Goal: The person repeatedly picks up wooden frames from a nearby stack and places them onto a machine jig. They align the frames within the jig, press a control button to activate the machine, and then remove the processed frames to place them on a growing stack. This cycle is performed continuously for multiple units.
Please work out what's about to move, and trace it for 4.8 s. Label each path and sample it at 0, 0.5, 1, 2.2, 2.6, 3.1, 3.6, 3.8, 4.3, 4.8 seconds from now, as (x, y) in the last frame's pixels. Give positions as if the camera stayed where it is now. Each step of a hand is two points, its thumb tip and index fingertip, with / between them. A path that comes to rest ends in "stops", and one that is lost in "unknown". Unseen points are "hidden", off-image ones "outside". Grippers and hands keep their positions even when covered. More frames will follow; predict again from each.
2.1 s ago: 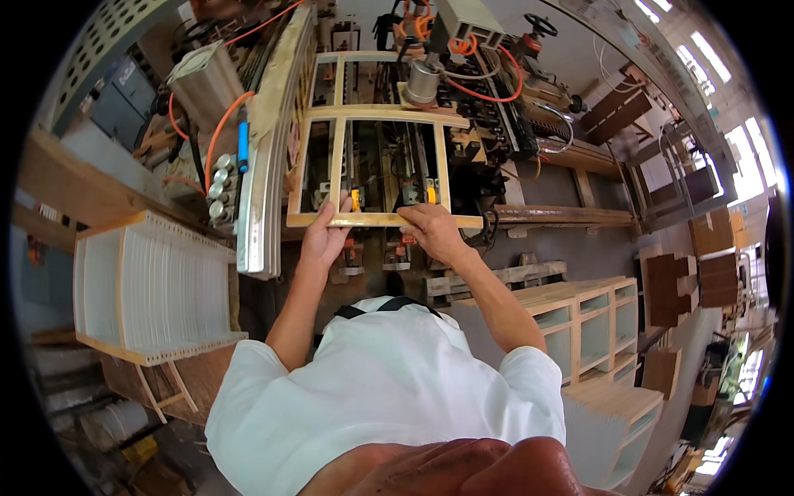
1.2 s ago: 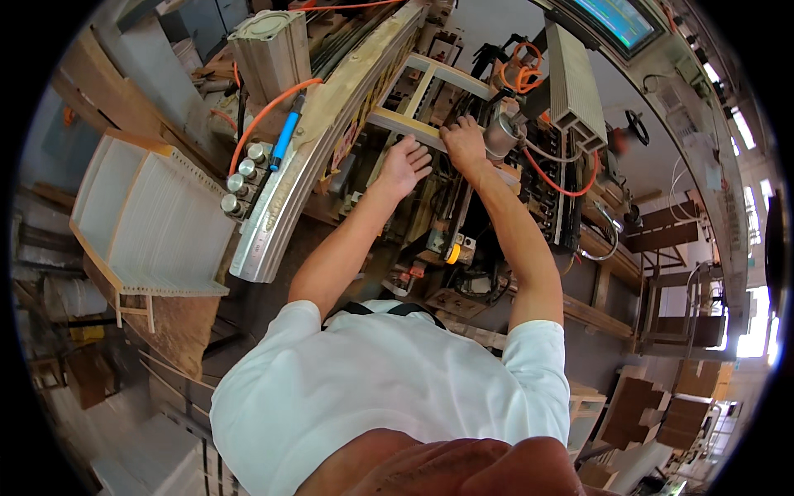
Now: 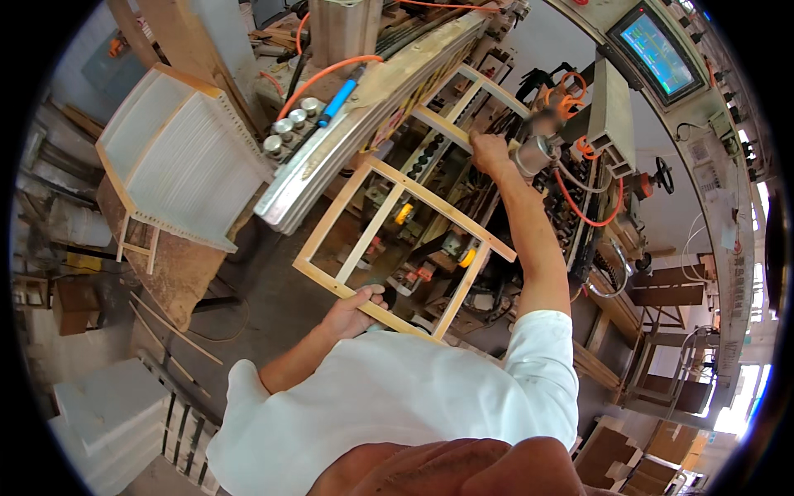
light wooden frame with crossbar: (469, 114) (474, 115) (465, 110) (474, 109) (482, 105) (488, 127) stops
light wooden frame with crossbar: (402, 248) (350, 288) (300, 308) (251, 302) (108, 300) (134, 123) (141, 133) stops
left hand: (367, 290)/(380, 291) (310, 314)/(321, 312) (295, 303)/(294, 306) (266, 336)/(266, 324) (88, 362)/(87, 335) (74, 150)/(88, 145) (118, 135)/(111, 128) (197, 220)/(205, 201) (391, 402)/(397, 392) (428, 461)/(436, 450)
right hand: (480, 153)/(479, 142) (479, 151)/(475, 137) (478, 146)/(472, 131) (479, 154)/(474, 124) (485, 148)/(485, 127) (446, 149)/(460, 126) (415, 297)/(430, 283) (415, 345)/(430, 336) outside outside

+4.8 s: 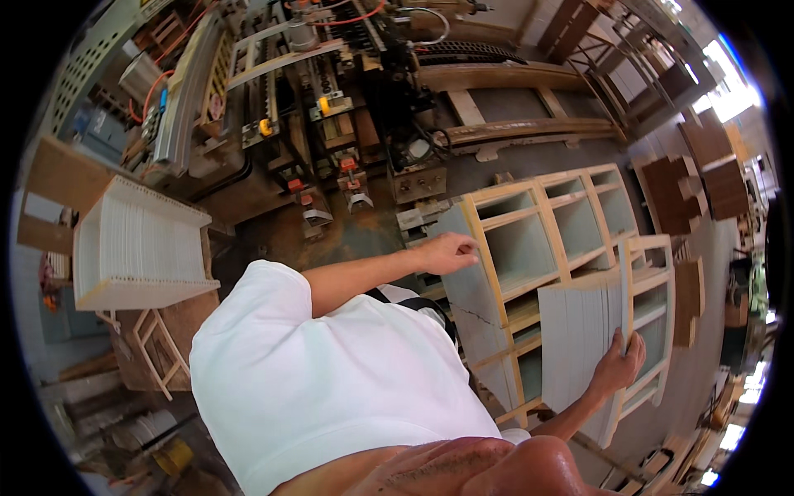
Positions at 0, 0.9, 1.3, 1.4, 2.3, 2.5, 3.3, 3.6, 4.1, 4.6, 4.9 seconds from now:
light wooden frame with crossbar: (280, 52) (280, 52) (280, 52) (280, 52) (280, 52) (280, 52) (280, 52) (266, 60) (284, 88) (280, 136) (280, 166)
light wooden frame with crossbar: (644, 332) (296, 104) (270, 97) (271, 96) (272, 91) (271, 89) (256, 51) (261, 47) (260, 47) (258, 58) (263, 55)
left hand: (473, 260)/(473, 248) (279, 139)/(294, 129) (257, 130)/(269, 121) (255, 131)/(265, 121) (255, 135)/(263, 125) (256, 134)/(264, 123) (252, 79)/(265, 80) (261, 73)/(279, 75) (272, 99)/(282, 97) (283, 178)/(293, 169) (287, 212)/(297, 203)
right hand: (620, 334)/(634, 333) (338, 151)/(336, 134) (305, 133)/(303, 119) (303, 132)/(301, 119) (304, 128)/(299, 117) (305, 125)/(300, 114) (288, 59)/(283, 57) (288, 59)/(276, 58) (289, 62)/(282, 59) stops

